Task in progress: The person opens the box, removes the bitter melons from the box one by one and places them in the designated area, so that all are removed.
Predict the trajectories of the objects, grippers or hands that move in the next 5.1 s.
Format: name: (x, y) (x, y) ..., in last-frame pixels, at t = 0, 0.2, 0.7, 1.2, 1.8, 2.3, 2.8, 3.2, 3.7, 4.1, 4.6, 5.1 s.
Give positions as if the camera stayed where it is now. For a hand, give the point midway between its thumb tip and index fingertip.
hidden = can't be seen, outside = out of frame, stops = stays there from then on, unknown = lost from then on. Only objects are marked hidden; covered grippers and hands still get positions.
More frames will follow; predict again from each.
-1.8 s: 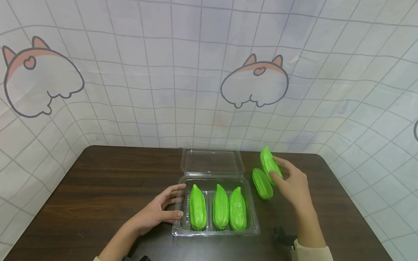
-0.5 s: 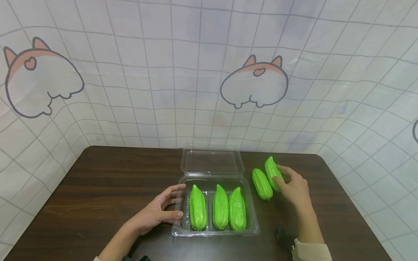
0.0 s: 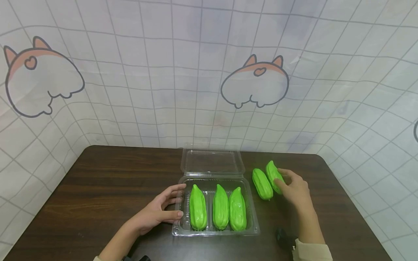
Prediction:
right hand: (273, 171) (273, 173) (274, 173) (272, 167) (257, 166) (234, 174) (207, 189) (196, 198) (191, 206) (190, 211) (193, 211) (195, 206)

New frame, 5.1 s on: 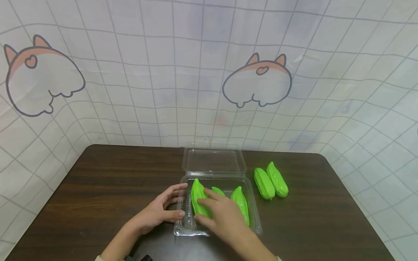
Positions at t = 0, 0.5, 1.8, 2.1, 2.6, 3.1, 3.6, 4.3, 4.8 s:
green bitter melon: (201, 200) (207, 190) (248, 165) (256, 163) (265, 161) (272, 162) (276, 162) (283, 165) (289, 169)
right hand: (196, 205) (205, 196) (245, 169) (252, 166) (263, 163) (268, 162) (273, 162) (280, 163) (285, 165)

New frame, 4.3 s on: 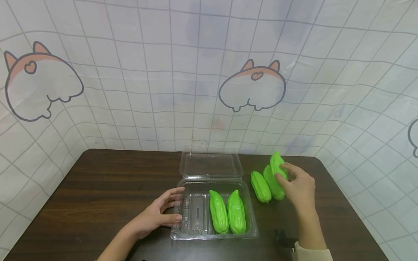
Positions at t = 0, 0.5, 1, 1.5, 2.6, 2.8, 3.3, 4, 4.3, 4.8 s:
green bitter melon: (279, 168) (285, 172) (286, 176) (288, 178) (287, 181) stops
right hand: (276, 166) (281, 168) (283, 171) (285, 173) (284, 176) (284, 175) (273, 170) (248, 174) (235, 179) (221, 187)

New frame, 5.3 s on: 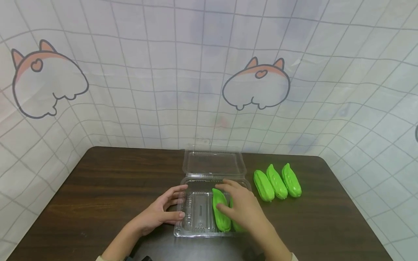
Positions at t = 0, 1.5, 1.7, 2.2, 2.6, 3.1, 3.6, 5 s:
green bitter melon: (221, 210) (212, 208) (212, 207) (220, 199) (234, 197) (248, 198) (262, 200) (282, 216)
right hand: (215, 193) (203, 207) (204, 205) (212, 198) (225, 196) (240, 197) (252, 198) (271, 208)

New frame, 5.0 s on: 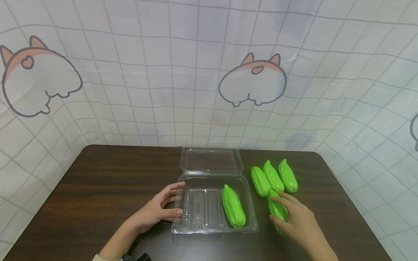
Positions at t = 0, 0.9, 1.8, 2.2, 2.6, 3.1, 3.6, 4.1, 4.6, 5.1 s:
right hand: (268, 204) (270, 207) (259, 195) (240, 194) (228, 198) (219, 200) (216, 201) (216, 199) (217, 201) (218, 201)

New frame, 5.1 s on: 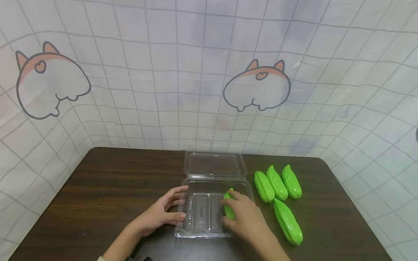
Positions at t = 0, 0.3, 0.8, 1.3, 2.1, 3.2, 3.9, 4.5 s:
green bitter melon: (232, 207) (232, 207) (233, 203) (242, 196) (265, 188) (294, 196) (306, 204) hidden
right hand: (221, 206) (222, 206) (224, 203) (233, 197) (254, 188) (284, 189) (295, 196) unknown

